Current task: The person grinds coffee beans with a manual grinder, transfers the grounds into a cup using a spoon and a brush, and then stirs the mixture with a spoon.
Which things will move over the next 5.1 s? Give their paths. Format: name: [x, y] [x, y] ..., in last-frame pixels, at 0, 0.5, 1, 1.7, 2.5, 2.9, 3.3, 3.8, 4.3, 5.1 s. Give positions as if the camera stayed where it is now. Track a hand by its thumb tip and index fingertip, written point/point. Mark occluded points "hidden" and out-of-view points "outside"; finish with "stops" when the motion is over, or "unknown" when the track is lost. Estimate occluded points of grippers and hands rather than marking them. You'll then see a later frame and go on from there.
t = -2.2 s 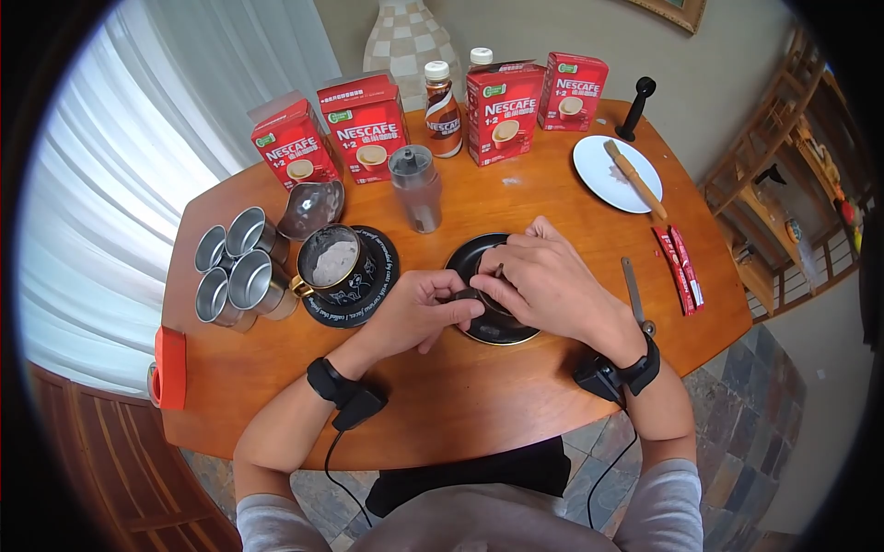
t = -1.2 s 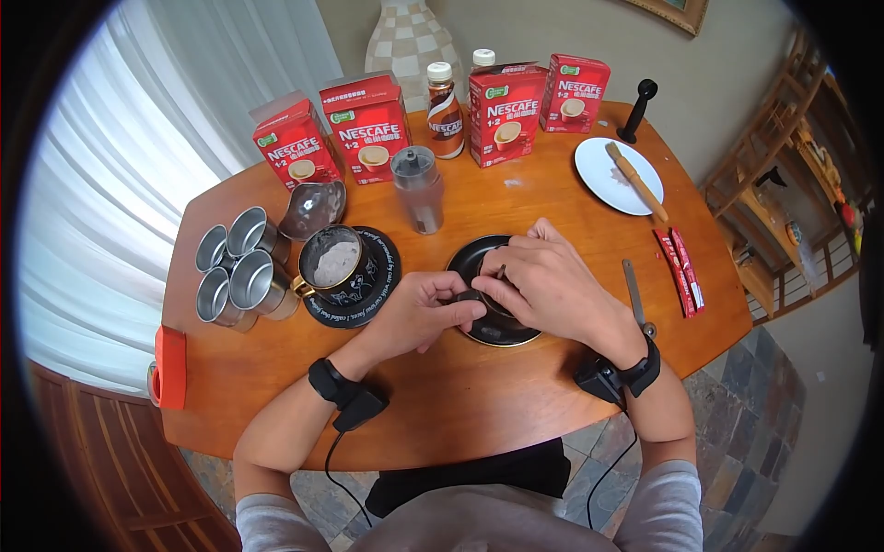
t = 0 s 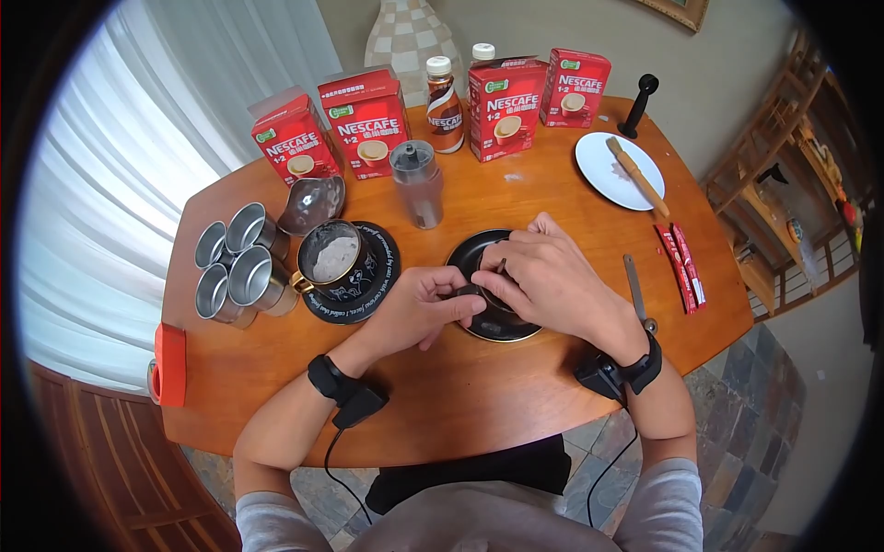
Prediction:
small dark metal spoon: [500, 268] [500, 267] [506, 262] [515, 248] [514, 247] [515, 249] [512, 251] stops
right hand: [480, 280]/[491, 274] [482, 280]/[493, 274] [481, 274]/[493, 267] [489, 254]/[505, 255] [488, 254]/[501, 255] [486, 258]/[502, 260] [481, 263]/[498, 262] stops

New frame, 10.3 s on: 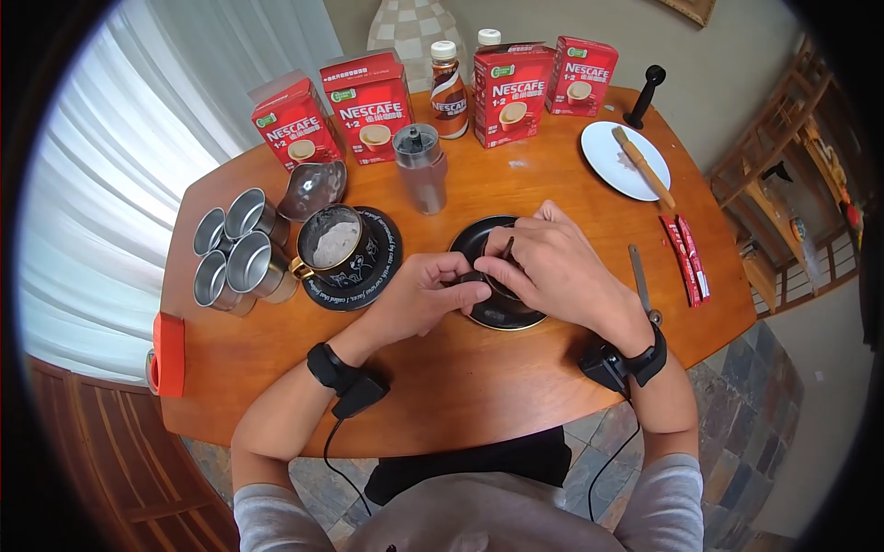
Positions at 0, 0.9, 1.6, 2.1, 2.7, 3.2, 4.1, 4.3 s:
small dark metal spoon: [506, 250] [506, 250] [505, 250] [517, 230] [527, 234] [527, 228] [536, 236] [532, 236]
right hand: [484, 266]/[499, 260] [485, 265]/[500, 260] [482, 269]/[499, 262] [492, 241]/[506, 240] [503, 242]/[515, 242] [501, 237]/[513, 237] [513, 241]/[526, 241] [512, 242]/[525, 238]

